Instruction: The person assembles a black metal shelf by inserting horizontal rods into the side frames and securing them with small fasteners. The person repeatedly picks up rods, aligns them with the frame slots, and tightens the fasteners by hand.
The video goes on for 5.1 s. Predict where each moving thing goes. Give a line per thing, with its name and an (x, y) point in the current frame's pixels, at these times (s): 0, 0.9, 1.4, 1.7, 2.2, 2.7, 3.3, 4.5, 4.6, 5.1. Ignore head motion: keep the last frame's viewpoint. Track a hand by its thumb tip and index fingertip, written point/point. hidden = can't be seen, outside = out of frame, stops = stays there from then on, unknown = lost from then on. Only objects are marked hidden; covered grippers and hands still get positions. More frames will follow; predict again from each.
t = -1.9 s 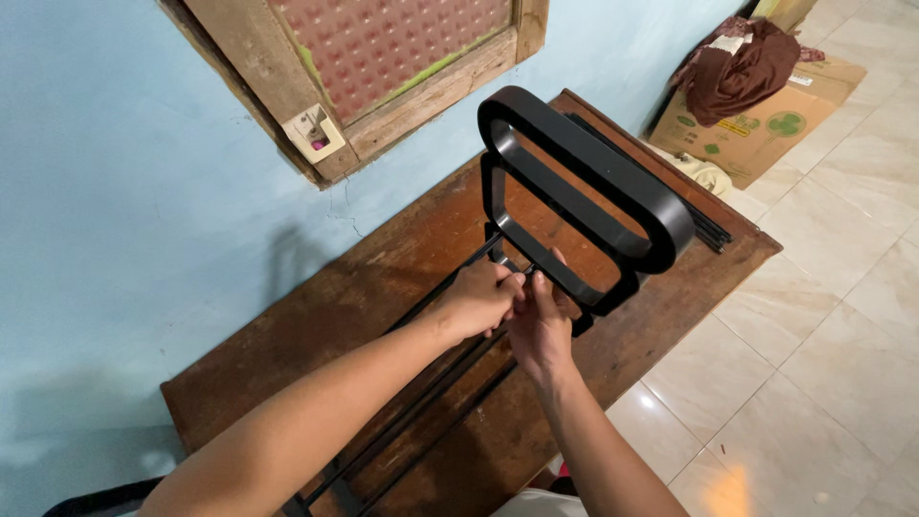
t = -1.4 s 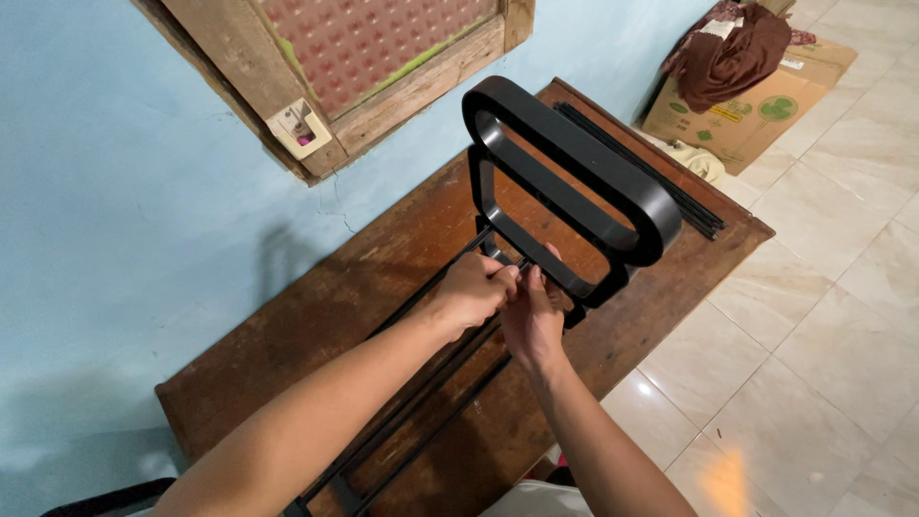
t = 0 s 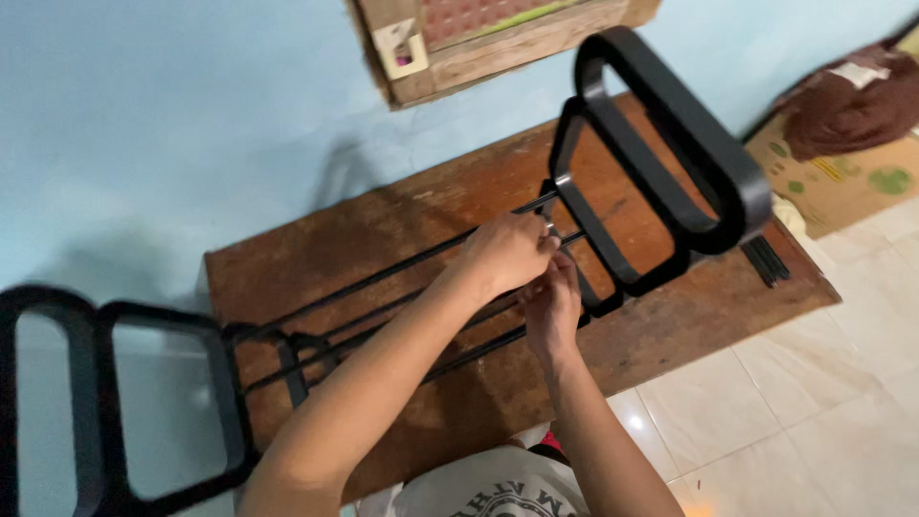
thin black metal rod: hidden hidden hidden hidden hidden hidden (682, 169) (761, 241) (768, 264) (741, 356)
left hand: (556, 238)/(532, 251) (310, 400)/(303, 378) (345, 395)/(352, 373) (446, 369)/(454, 357) (610, 330)/(615, 318) (667, 268)/(671, 263) (685, 246)/(690, 245) (693, 306)/(689, 320) (682, 331)/(685, 339) (693, 384)/(672, 373)
right hand: (552, 257)/(544, 249) (393, 339)/(383, 326) (413, 348)/(405, 337) (509, 345)/(503, 327) (671, 327)/(663, 316) (715, 268)/(712, 253) (710, 254)/(709, 235) (780, 249)/(777, 221) (808, 249)/(796, 230) (812, 315)/(805, 319)

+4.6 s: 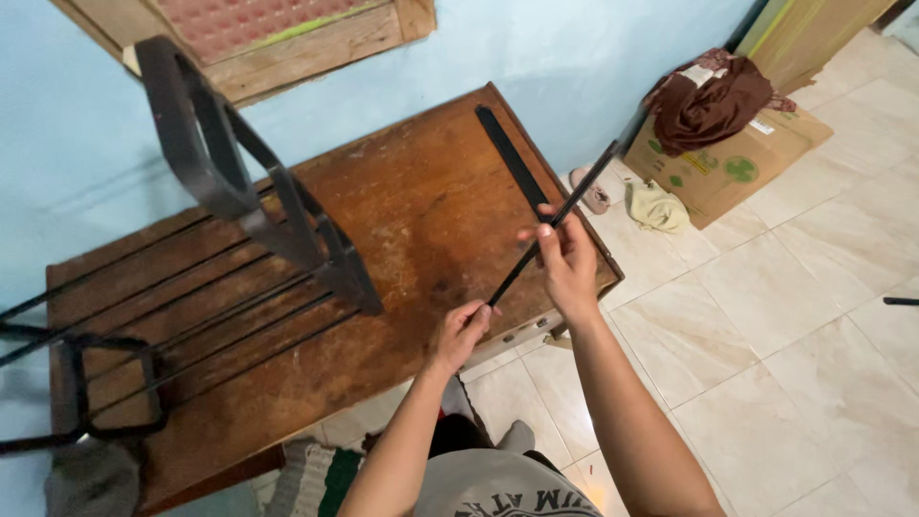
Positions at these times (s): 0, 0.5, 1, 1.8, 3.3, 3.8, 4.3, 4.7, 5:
thin black metal rod: (538, 244) (481, 324) (319, 411) (186, 351) (156, 344) (172, 353) (172, 349) (169, 347) (177, 342)
left hand: (486, 311)/(494, 319) (444, 351)/(437, 344) (252, 454)/(240, 441) (134, 389)/(140, 357) (243, 336)/(258, 325) (235, 325)/(251, 309) (238, 321)/(254, 302) (284, 301)/(294, 279) (321, 283)/(326, 268)
right hand: (543, 225)/(540, 210) (525, 282)/(528, 287) (403, 378)/(401, 377) (216, 335)/(214, 336) (274, 292)/(260, 299) (285, 289)/(269, 299) (305, 282)/(284, 289) (374, 300)/(373, 303) (347, 287)/(366, 259)

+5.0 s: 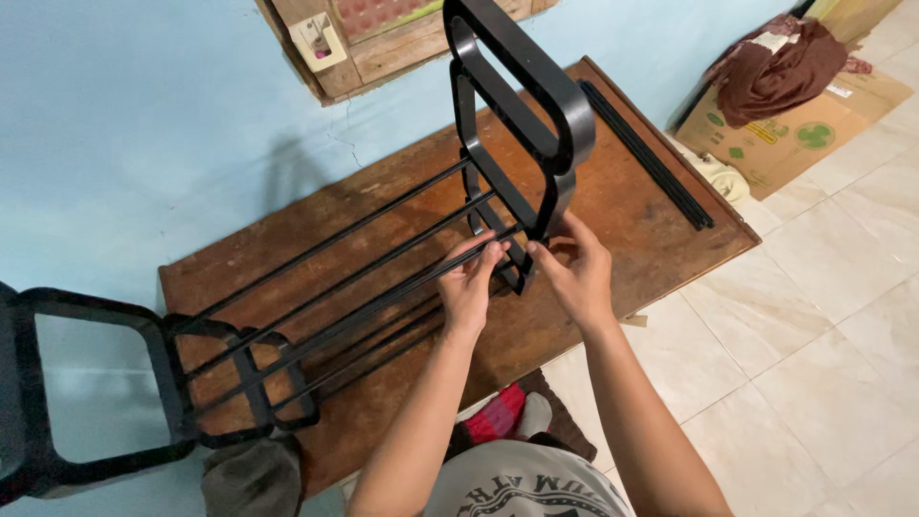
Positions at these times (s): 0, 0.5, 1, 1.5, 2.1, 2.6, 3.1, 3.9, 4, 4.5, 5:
black metal shelf frame: (347, 287) (348, 287) (347, 287) (353, 274) (348, 276) (354, 270) stops
thin black metal rod: (362, 316) (354, 317) (362, 314) (370, 309) (369, 310) (370, 312) (377, 307) (380, 318) stops
left hand: (495, 246)/(493, 233) (494, 242)/(490, 233) (516, 285)/(528, 284) (501, 231)/(501, 248) (507, 223)/(499, 249) (505, 231)/(492, 259) (513, 224)/(492, 251) (507, 234)/(490, 265) (511, 231)/(492, 264) (512, 234)/(494, 266) (512, 234)/(508, 258)

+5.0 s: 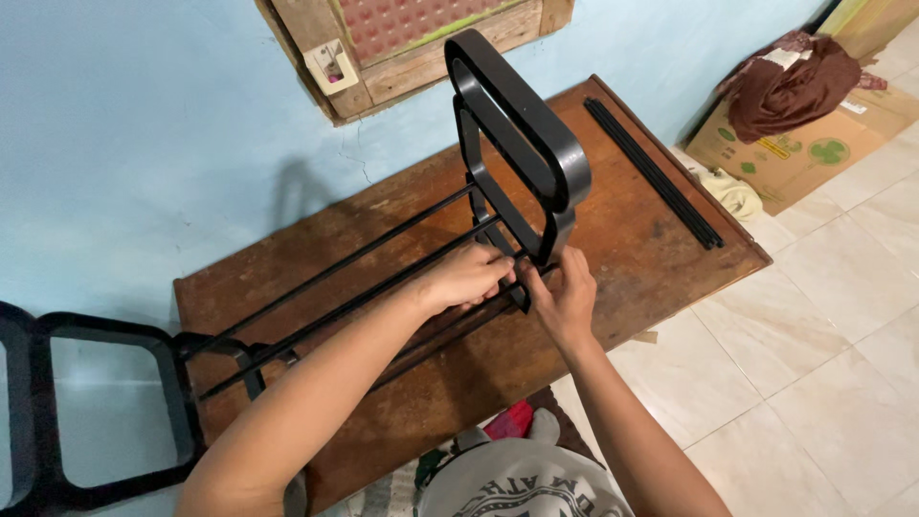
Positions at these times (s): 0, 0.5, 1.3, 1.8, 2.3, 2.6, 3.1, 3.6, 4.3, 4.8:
black metal shelf frame: (356, 299) (356, 296) (343, 313) (343, 313) (355, 312) (343, 321) (342, 318) (341, 311) (361, 306) (344, 310)
thin black metal rod: (376, 345) (377, 339) (363, 346) (363, 346) (358, 349) (341, 358) (319, 376) (282, 380) stops
left hand: (509, 261)/(506, 283) (517, 259)/(509, 276) (488, 267)/(490, 254) (329, 385)/(334, 370) (250, 447)/(238, 452) (224, 440)/(191, 448) (221, 437)/(208, 436) (222, 476)/(202, 486) (227, 418)/(161, 407) (219, 408)/(166, 387)
right hand: (526, 263)/(542, 244) (534, 265)/(547, 248) (535, 284)/(565, 272) (375, 365)/(368, 361) (239, 443)/(213, 422) (234, 438)/(211, 428) (227, 434)/(206, 425) (219, 390)/(213, 373) (243, 366)/(228, 362) (230, 354)/(217, 347)

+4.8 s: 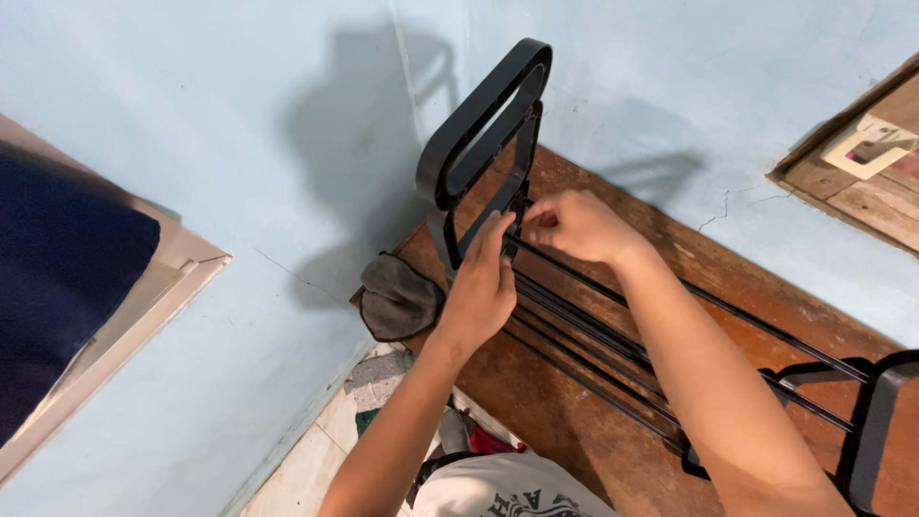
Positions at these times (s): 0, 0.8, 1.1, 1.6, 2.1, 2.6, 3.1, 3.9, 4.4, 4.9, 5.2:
thin black metal rod: (625, 348) (625, 348) (625, 348) (625, 348) (619, 359) (605, 370) (604, 371) (599, 367) (577, 333) stops
left hand: (501, 262)/(507, 213) (507, 237)/(512, 186) (508, 238)/(516, 185) (449, 289)/(473, 290) (472, 283)/(457, 244) (475, 276)/(455, 267) (470, 272)/(459, 254) (469, 269)/(458, 254) (480, 281)/(466, 238) (476, 263)/(476, 237) (476, 259)/(474, 232)
right hand: (533, 237)/(529, 221) (550, 221)/(547, 206) (550, 222)/(546, 205) (553, 218)/(557, 193) (482, 285)/(485, 259) (482, 283)/(480, 261) (481, 283)/(482, 264) (486, 286)/(479, 261) (524, 260)/(536, 240) (520, 254)/(516, 237) (514, 248)/(509, 234)

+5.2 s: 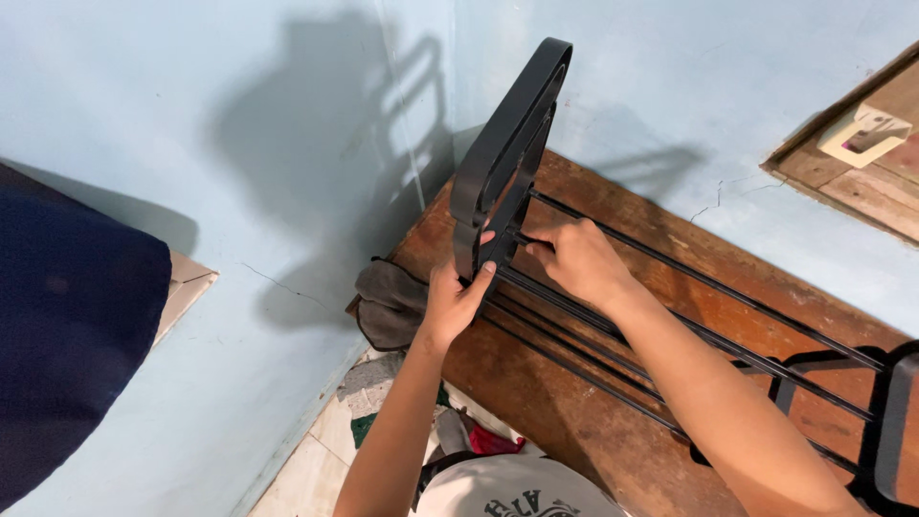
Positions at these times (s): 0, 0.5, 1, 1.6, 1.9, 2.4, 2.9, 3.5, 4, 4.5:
left hand: (493, 261)/(489, 234) (492, 260)/(489, 233) (496, 270)/(493, 239) (514, 227)/(505, 186) (517, 227)/(514, 160) (520, 228)/(518, 158) (521, 227)/(519, 157) (524, 206)/(530, 156) stops
right hand: (530, 248)/(524, 234) (532, 248)/(527, 234) (531, 248)/(527, 232) (518, 241)/(513, 242) (533, 251)/(514, 241) (530, 247)/(517, 242) (521, 241)/(515, 238) (553, 225)/(545, 210) (554, 221)/(543, 206) (545, 222)/(543, 202)

